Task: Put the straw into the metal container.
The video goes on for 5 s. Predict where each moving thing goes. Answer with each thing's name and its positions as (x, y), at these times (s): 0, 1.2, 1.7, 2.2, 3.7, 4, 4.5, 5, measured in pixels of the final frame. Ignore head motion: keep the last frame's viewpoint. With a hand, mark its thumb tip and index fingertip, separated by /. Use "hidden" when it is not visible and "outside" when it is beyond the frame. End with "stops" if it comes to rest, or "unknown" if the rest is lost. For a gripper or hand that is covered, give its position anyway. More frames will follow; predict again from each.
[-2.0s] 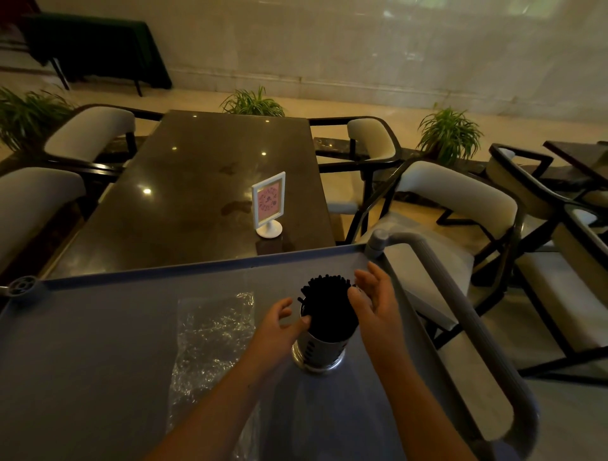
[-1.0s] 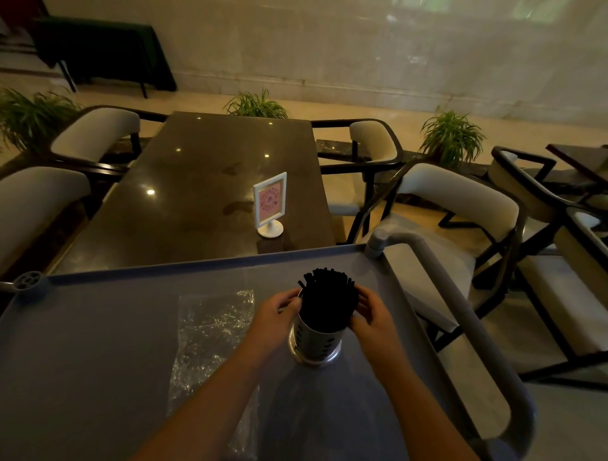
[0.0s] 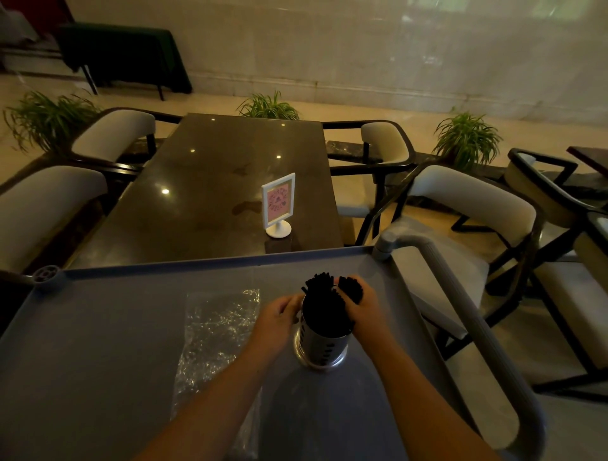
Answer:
bundle of black straws: (346, 293) (367, 276) (313, 288) (303, 267) (395, 262) (392, 259) (362, 272) (337, 300)
left hand: (298, 296)/(307, 296) (371, 294)/(373, 268) (305, 260)/(315, 252) (321, 253)/(335, 244) (294, 300)/(293, 285) (302, 306)/(310, 292) (306, 304)/(313, 292) (306, 303)/(316, 291)
right hand: (334, 287)/(335, 293) (424, 253)/(407, 245) (362, 281)/(354, 275) (340, 302)/(337, 288) (378, 248)/(373, 250) (372, 246)/(371, 248) (336, 284)/(334, 276) (348, 265)/(345, 263)

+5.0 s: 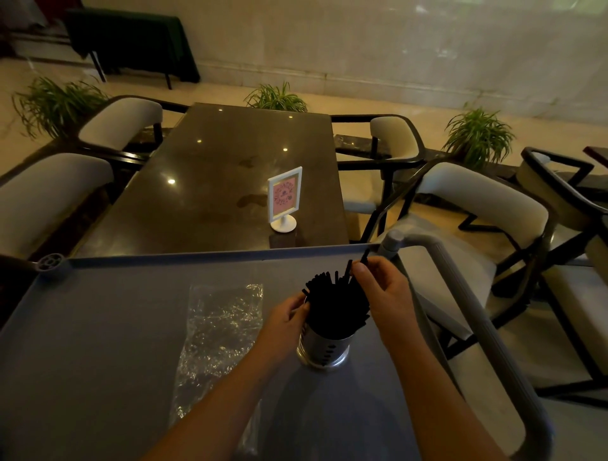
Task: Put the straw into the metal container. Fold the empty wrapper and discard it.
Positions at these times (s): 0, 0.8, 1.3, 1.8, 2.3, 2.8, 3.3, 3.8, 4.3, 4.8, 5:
bundle of black straws: (342, 300) (335, 304) (332, 300) (333, 300) (330, 299) (330, 300) (325, 304) stops
left hand: (309, 301)/(320, 289) (300, 293)/(316, 294) (331, 345)/(323, 288) (329, 322)/(329, 287) (320, 325)/(332, 298) (324, 313)/(321, 283) (270, 291)/(270, 266) (198, 348)/(199, 332) (185, 365)/(177, 368) (177, 358)/(173, 364) (184, 385)/(188, 380)
right hand: (354, 264)/(351, 262) (368, 280)/(363, 261) (323, 333)/(332, 279) (327, 307)/(328, 289) (322, 312)/(323, 289) (330, 303)/(339, 271) (297, 286)/(299, 254) (241, 342)/(241, 334) (252, 349)/(264, 351) (254, 345)/(260, 350) (249, 364)/(244, 362)

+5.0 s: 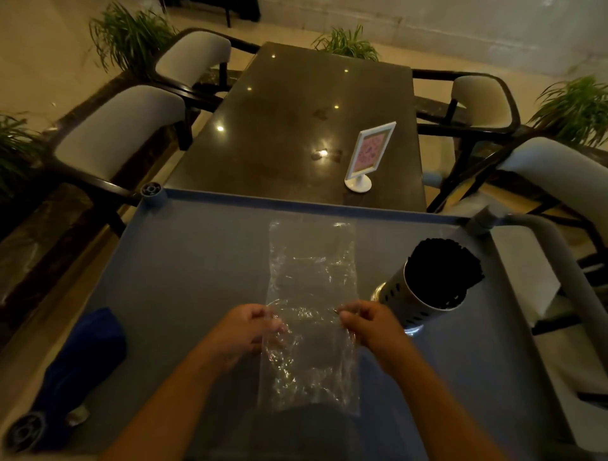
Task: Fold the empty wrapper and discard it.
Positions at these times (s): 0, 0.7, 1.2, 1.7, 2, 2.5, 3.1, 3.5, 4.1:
clear plastic wrapper: (311, 316) (326, 320) (336, 354) (336, 344) (345, 332) (354, 324) (348, 302) (337, 338) (334, 307)
left hand: (281, 322)/(282, 318) (277, 301)/(287, 291) (305, 309)/(289, 306) (312, 301)/(303, 280) (300, 299)/(312, 302) (295, 293)/(308, 292) (313, 313)/(306, 267) (343, 336)/(343, 318) (330, 304)/(326, 288)
right hand: (340, 315)/(336, 312) (367, 299)/(357, 286) (365, 314)/(363, 290) (370, 307)/(364, 304) (380, 301)/(379, 308) (401, 302)/(394, 297) (390, 305)/(390, 267) (362, 305)/(346, 280) (383, 274)/(346, 295)

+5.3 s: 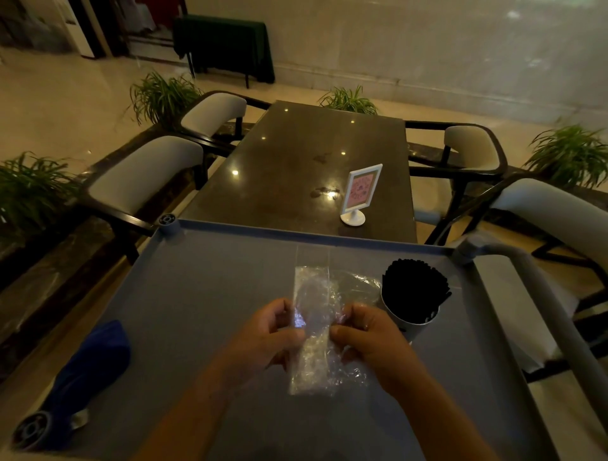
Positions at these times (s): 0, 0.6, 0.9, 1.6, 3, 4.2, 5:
clear plastic wrapper: (320, 329) (323, 329) (327, 338) (320, 325) (305, 328) outside outside
left hand: (307, 336)/(312, 315) (305, 328)/(305, 315) (309, 328)/(312, 314) (284, 305)/(296, 313) (297, 324)/(301, 328) outside outside
right hand: (331, 334)/(338, 330) (329, 338)/(332, 331) (336, 327)/(328, 316) (363, 308)/(359, 298) (309, 342)/(306, 329) outside outside

